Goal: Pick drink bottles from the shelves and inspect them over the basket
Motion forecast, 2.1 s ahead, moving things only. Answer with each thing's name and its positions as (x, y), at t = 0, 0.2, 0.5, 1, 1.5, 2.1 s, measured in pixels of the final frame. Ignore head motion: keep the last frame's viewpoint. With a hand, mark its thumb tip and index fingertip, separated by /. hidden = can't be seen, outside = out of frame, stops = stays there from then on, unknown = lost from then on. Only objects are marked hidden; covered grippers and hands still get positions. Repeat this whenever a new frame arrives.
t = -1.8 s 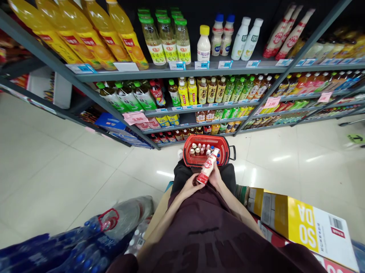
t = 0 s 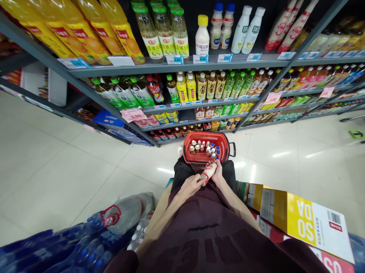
left hand: (200, 185)/(206, 181) (201, 184)/(207, 183) (200, 185)/(206, 182) (199, 179)/(195, 172) (199, 181)/(198, 176) (196, 187)/(198, 176)
right hand: (215, 159)/(213, 162) (216, 159)/(213, 161) (219, 158)/(215, 160) (220, 156)/(213, 155) (217, 157)/(211, 155) (204, 170)/(208, 166)

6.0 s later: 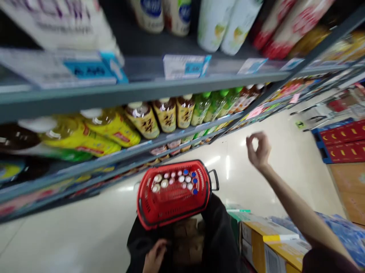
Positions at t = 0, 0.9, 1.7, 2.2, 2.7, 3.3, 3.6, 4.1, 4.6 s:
white drink bottle with red label: (184, 186) (184, 186) (186, 194) (187, 230) outside outside outside outside outside
left hand: (164, 245)/(167, 243) (183, 203)/(180, 198) (187, 198)/(185, 198) (187, 243)/(181, 226) outside outside outside outside outside
right hand: (246, 139)/(248, 140) (218, 216)/(216, 219) (217, 214)/(216, 215) (205, 232)/(201, 221) unknown

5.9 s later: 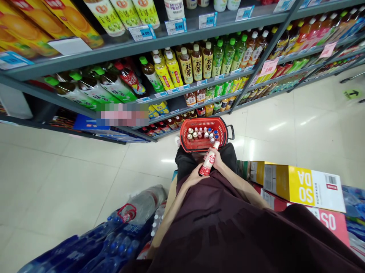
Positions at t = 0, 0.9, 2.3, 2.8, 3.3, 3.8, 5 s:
left hand: (210, 176)/(207, 163) (205, 174)/(204, 164) (209, 177)/(211, 161) (208, 176)/(212, 169) (208, 175)/(207, 167) (202, 170)/(204, 161) (205, 173)/(202, 166)
right hand: (210, 147)/(209, 151) (215, 144)/(210, 148) (210, 145)/(211, 150) (211, 145)/(210, 149) (214, 144)/(212, 148) (218, 142)/(218, 151) (216, 143)/(217, 149)

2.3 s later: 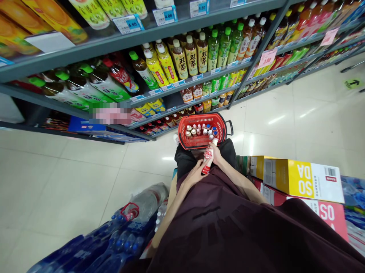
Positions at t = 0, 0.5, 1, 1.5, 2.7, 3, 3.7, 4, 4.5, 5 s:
left hand: (208, 174)/(209, 159) (207, 173)/(211, 166) (207, 173)/(207, 165) (201, 168)/(203, 159) (204, 170)/(201, 163) (204, 170)/(201, 164) (204, 170)/(200, 163) (204, 170)/(200, 162) (201, 169)/(198, 162) (200, 169)/(198, 166)
right hand: (209, 142)/(210, 147) (209, 142)/(209, 146) (212, 141)/(211, 145) (216, 139)/(217, 148) (215, 140)/(215, 146) (214, 140)/(215, 147) (213, 141)/(215, 146) (213, 141)/(215, 146) (211, 141)/(213, 146) (209, 143)/(210, 144)

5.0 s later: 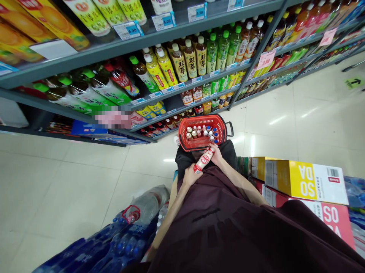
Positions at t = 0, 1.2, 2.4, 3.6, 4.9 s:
white drink bottle with red label: (204, 159) (199, 156) (203, 157) (203, 161) (206, 150)
left hand: (201, 171)/(199, 168) (200, 169)/(194, 161) (201, 169)/(196, 163) (194, 172)/(199, 160) (193, 152)/(192, 141)
right hand: (209, 144)/(210, 146) (204, 149)/(204, 145) (208, 144)/(208, 144) (211, 144)/(214, 149) (200, 137)/(204, 139)

